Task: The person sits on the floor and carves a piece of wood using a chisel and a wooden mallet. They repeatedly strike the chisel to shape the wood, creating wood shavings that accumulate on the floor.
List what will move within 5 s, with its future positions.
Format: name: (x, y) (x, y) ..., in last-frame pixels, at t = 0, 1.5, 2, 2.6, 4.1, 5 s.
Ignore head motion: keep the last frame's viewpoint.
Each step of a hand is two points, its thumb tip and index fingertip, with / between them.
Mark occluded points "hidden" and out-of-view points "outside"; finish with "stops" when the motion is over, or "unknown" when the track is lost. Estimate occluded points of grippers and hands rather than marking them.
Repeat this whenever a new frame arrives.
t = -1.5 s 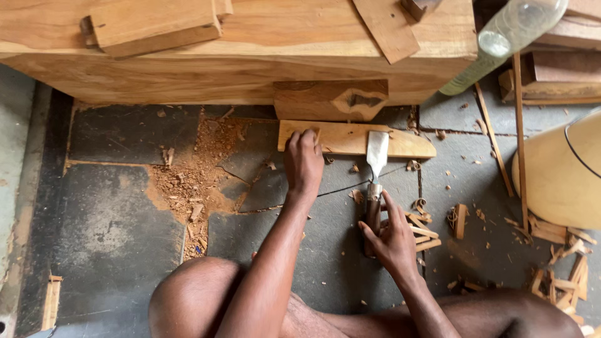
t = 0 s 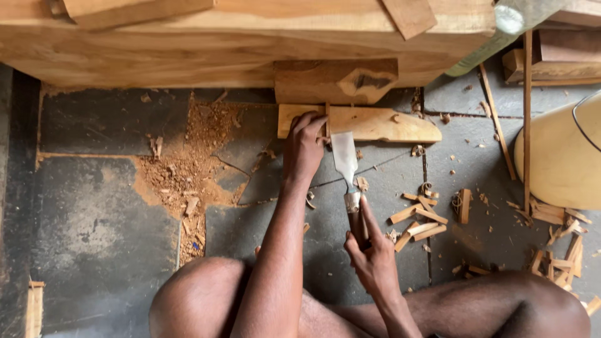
wide chisel with wooden handle: (352, 198) (414, 83) (437, 91) (429, 96) (438, 108) (421, 214)
small thin wood strip: (328, 120) (361, 114) (367, 123) (370, 123) (350, 116) (337, 118)
left hand: (321, 138)/(325, 116) (357, 119)/(364, 108) (365, 128)/(366, 118) (368, 133)/(368, 122) (347, 120)/(347, 114) (342, 144)/(341, 116)
right hand: (350, 238)/(368, 198) (403, 99)/(409, 80) (439, 87)/(433, 76) (433, 91)/(428, 85) (443, 101)/(443, 94) (411, 231)/(408, 204)

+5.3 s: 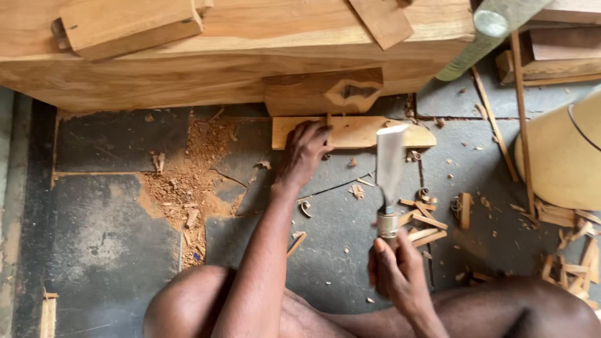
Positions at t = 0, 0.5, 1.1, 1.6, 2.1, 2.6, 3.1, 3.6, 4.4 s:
wide chisel with wooden handle: (387, 218) (354, 204) (347, 205) (345, 205) (344, 194) (335, 168) (356, 203) (349, 207) (347, 208)
left hand: (328, 144)/(332, 130) (331, 150)/(321, 126) (325, 150)/(321, 129) (328, 150)/(320, 127) (328, 151)/(316, 123) (329, 149)/(318, 119) (332, 151)/(316, 128) stops
right hand: (379, 236)/(377, 222) (351, 226)/(368, 192) (343, 229)/(359, 195) (341, 227)/(356, 194) (340, 217)/(357, 186) (330, 183)/(346, 152) (354, 225)/(366, 191) (344, 229)/(358, 196) (343, 229)/(357, 197)

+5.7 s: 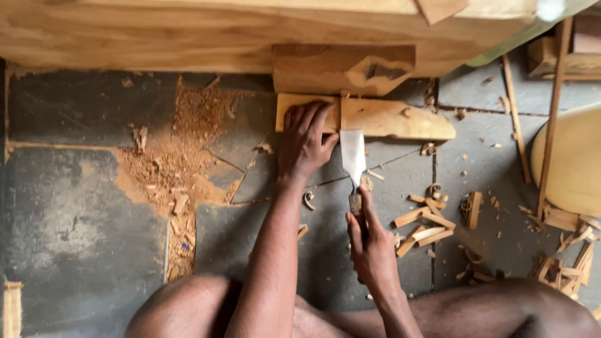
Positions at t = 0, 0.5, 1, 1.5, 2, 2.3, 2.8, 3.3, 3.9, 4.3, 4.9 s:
wide chisel with wooden handle: (355, 198) (356, 200) (355, 190) (362, 163) (360, 203) (357, 203) (355, 200) (350, 191) (344, 160) (367, 199) (356, 200)
right hand: (351, 221)/(367, 188) (351, 220)/(367, 188) (348, 208)/(365, 174) (349, 182)/(369, 151) (353, 224)/(368, 189) (351, 225)/(366, 192) (350, 220)/(364, 188) (345, 210)/(360, 179) (343, 176)/(358, 150) (363, 222)/(376, 183) (353, 218)/(368, 184)

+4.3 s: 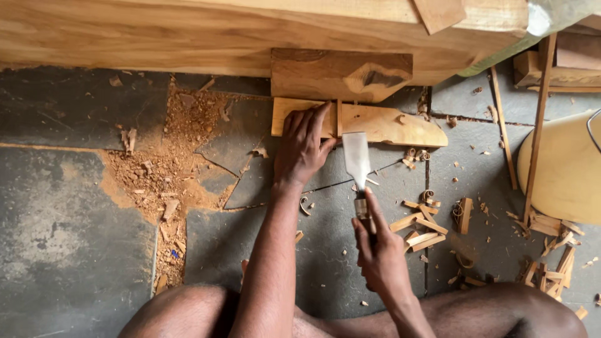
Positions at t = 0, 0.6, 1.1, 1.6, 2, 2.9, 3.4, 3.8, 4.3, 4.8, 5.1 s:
wide chisel with wooden handle: (362, 202) (351, 202) (343, 164) (385, 191) (380, 200) (378, 198) (362, 197) (354, 201) (353, 202) (352, 200) (350, 197)
small thin wood strip: (339, 117) (338, 117) (335, 114) (331, 112) (328, 113) (330, 117) (336, 113) stops
left hand: (338, 140)/(325, 101) (334, 141)/(326, 101) (335, 142)/(327, 99) (328, 136)/(335, 122) (331, 139)/(331, 120) (333, 146)/(327, 122) (331, 135)/(329, 115) (330, 137)/(329, 116) (332, 134)/(327, 112) (336, 139)/(317, 93) (336, 138)/(317, 91)
right hand: (358, 224)/(371, 186) (348, 221)/(363, 186) (338, 182)/(351, 152) (379, 215)/(397, 181) (372, 224)/(389, 189) (373, 223)/(387, 187) (358, 221)/(372, 183) (350, 222)/(363, 185) (349, 223)/(361, 188) (348, 220)/(360, 186) (346, 215)/(360, 180)

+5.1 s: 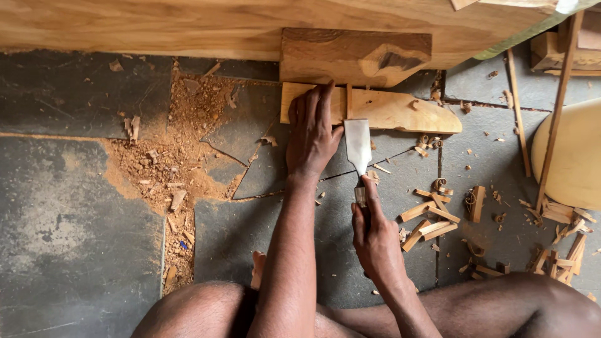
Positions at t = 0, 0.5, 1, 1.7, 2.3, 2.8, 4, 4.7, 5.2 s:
wide chisel with wooden handle: (361, 190) (350, 152) (368, 189) (358, 186) (359, 189) (358, 183) (360, 196) (361, 196) (359, 186)
left hand: (344, 129)/(327, 79) (343, 130)/(327, 78) (357, 128)/(327, 83) (343, 129)/(328, 82) stops
right hand: (356, 209)/(371, 173) (343, 165)/(357, 131) (362, 210)/(377, 173) (353, 201)/(367, 167) (353, 207)/(367, 172) (353, 200)/(366, 164) (355, 214)/(370, 178) (356, 215)/(370, 182) (352, 197)/(369, 163)

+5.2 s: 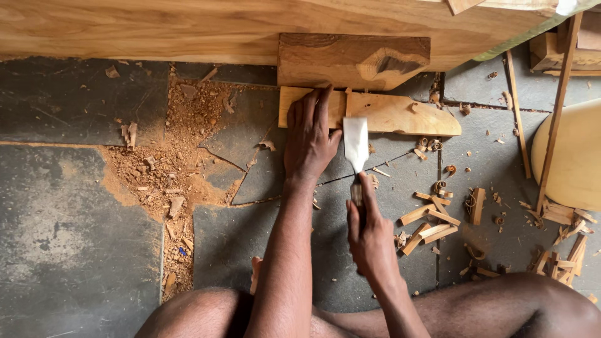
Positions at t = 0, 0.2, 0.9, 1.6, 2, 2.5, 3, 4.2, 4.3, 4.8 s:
wide chisel with wooden handle: (357, 188) (361, 163) (406, 198) (376, 192) (361, 194) (357, 197) (357, 198) (346, 160) (344, 156) (408, 173)
small thin wood strip: (348, 104) (350, 96) (339, 103) (336, 106) (338, 104) (339, 107) (338, 107) hidden hidden (343, 109)
left hand: (344, 132)/(326, 84) (346, 131)/(329, 83) (342, 128)/(340, 111) (333, 129)/(330, 110) (330, 130)/(330, 112) (330, 132)/(331, 112) (328, 132)/(331, 113) (330, 133)/(320, 103) (330, 134)/(320, 103) (344, 130)/(335, 98)
right hand: (351, 199)/(367, 165) (359, 176)/(373, 145) (400, 215)/(411, 181) (372, 218)/(383, 179) (356, 213)/(370, 173) (355, 219)/(365, 183) (354, 218)/(364, 182) (341, 180)/(354, 149) (339, 173)/(352, 141) (393, 189)/(415, 156)

